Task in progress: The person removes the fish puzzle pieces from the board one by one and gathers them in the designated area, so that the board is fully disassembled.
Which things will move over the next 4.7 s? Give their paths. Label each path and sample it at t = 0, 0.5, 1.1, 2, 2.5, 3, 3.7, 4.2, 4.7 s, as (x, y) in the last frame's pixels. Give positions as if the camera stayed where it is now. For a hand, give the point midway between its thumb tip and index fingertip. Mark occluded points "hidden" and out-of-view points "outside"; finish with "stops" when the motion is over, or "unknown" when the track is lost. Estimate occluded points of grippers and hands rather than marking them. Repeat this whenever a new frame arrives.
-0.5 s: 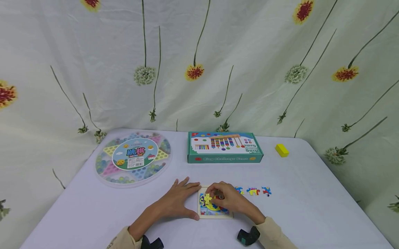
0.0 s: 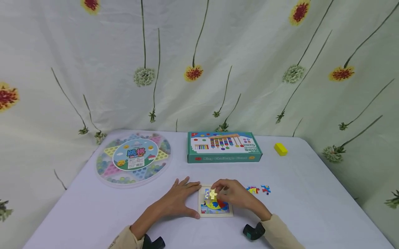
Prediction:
yellow puzzle piece with fish eye: (210, 195) (228, 194) (240, 201) stops
right hand: (206, 193) (223, 193) (235, 199) (237, 200) (236, 198) (224, 193) (211, 192) (208, 194) (208, 195)

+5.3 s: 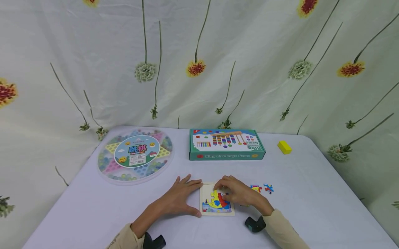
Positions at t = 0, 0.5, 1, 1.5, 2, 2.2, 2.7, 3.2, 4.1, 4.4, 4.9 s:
yellow fish body puzzle piece: (216, 198) (216, 197) (215, 196) (216, 195) (216, 194) (218, 195) (223, 195) (228, 194) (241, 195) (246, 196) (254, 199)
right hand: (210, 193) (209, 193) (208, 193) (208, 192) (209, 190) (211, 191) (216, 191) (221, 191) (233, 191) (238, 192) (245, 194)

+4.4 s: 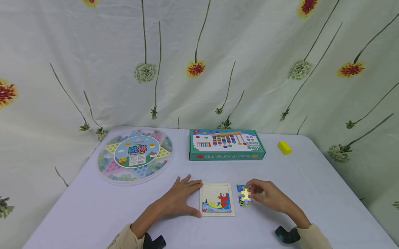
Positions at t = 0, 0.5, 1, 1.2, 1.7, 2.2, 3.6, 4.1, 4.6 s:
yellow fish body puzzle piece: (246, 196) (254, 199) (259, 201) stops
right hand: (238, 192) (245, 195) (250, 197) (251, 198) (251, 198) (246, 191) (217, 195) (215, 198) (216, 199)

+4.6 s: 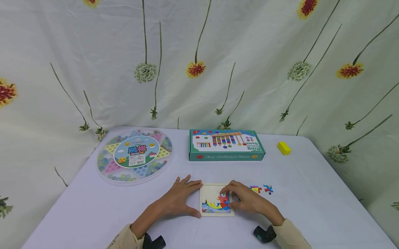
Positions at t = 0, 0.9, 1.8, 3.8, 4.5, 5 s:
red and blue puzzle piece: (224, 199) (224, 198) (227, 195) (261, 197) (270, 201) (271, 202)
right hand: (215, 199) (216, 199) (220, 194) (255, 196) (264, 201) (264, 201)

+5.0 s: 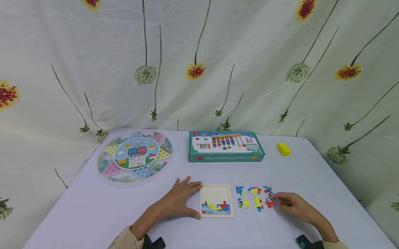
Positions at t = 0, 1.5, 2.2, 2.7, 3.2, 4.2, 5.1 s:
right hand: (264, 203) (263, 202) (263, 201) (259, 197) (234, 194) (205, 198) (201, 204)

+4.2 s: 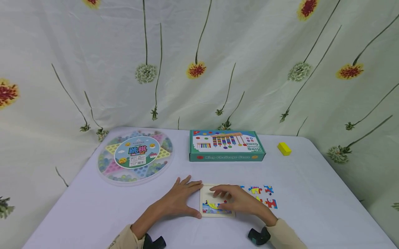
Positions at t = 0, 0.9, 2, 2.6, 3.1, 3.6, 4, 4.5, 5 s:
light blue corner puzzle piece: (207, 208) (207, 208) (207, 208) (207, 207) (207, 207) (207, 207) (207, 207) (209, 205) (218, 204)

